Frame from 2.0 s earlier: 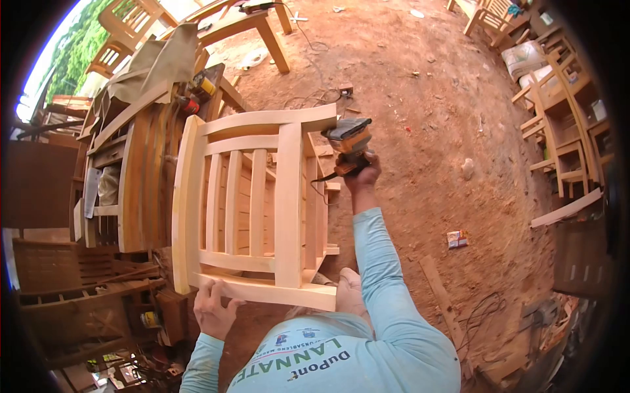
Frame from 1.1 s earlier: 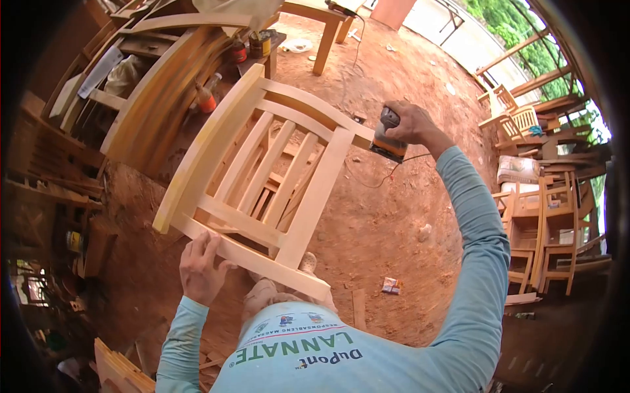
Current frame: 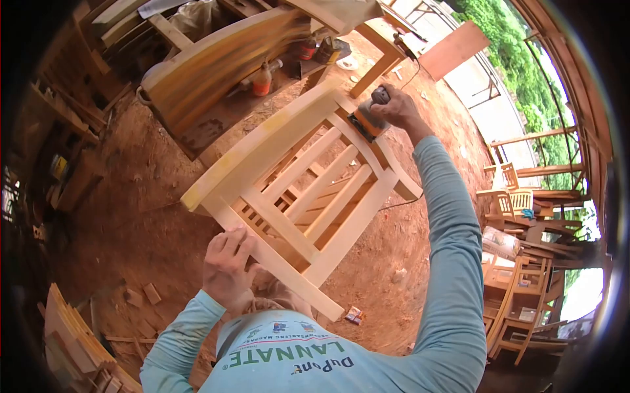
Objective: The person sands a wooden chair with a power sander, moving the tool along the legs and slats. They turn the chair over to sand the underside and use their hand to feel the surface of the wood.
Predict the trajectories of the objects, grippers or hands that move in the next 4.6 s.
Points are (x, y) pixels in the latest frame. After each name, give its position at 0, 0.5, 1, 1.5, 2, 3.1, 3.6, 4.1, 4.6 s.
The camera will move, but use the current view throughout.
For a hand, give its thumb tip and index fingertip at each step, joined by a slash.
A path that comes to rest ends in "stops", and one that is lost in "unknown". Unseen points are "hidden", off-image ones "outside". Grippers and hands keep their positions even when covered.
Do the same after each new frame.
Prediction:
orange and grey power sander: (371, 114) (354, 101) (346, 116) (341, 118) (339, 115) (337, 116) (338, 121) (340, 117) (338, 111)
right hand: (373, 107)/(379, 88) (352, 94)/(358, 75) (346, 108)/(348, 80) (346, 111)/(346, 85) (342, 107)/(345, 85) (340, 108)/(345, 90) (341, 113)/(345, 92) (341, 108)/(348, 88) (338, 103)/(344, 82)

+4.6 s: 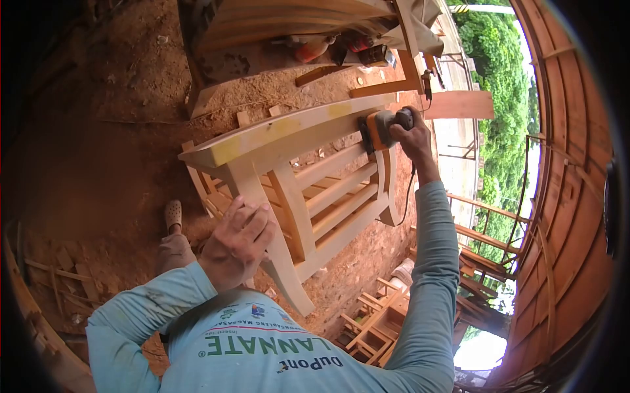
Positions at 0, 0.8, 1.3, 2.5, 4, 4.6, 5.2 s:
orange and grey power sander: (385, 130) (366, 131) (319, 160) (306, 183) (314, 207) (330, 243) (346, 249)
left hand: (262, 252)/(271, 221) (262, 258)/(271, 224) (261, 258)/(271, 230) (241, 264)/(243, 258) (134, 236)/(130, 234) (141, 225)/(138, 225) (151, 267)/(145, 266)
right hand: (393, 126)/(403, 109) (373, 127)/(388, 108) (321, 161)/(346, 129) (314, 181)/(337, 143) (321, 212)/(349, 177) (333, 251)/(366, 228) (345, 252)/(377, 237)

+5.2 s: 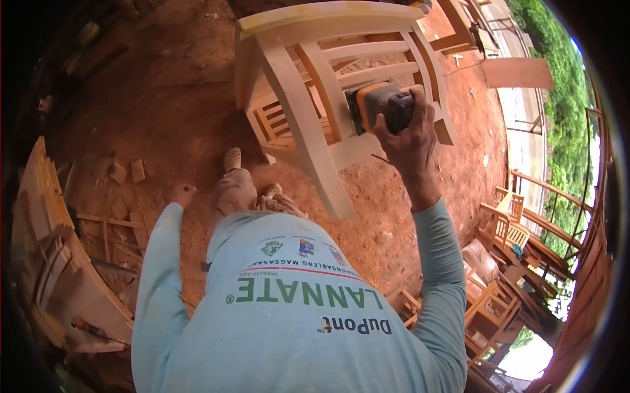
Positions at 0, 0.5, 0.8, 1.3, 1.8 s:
orange and grey power sander: (379, 107) (382, 120) (374, 114) (363, 107) (359, 104)
left hand: (194, 187)/(190, 188) (195, 217)/(191, 220) (188, 182)/(185, 183) stops
right hand: (380, 115)/(411, 88) (382, 130)/(418, 107) (377, 119)/(410, 95) (367, 111)/(398, 84) (361, 108)/(392, 78)

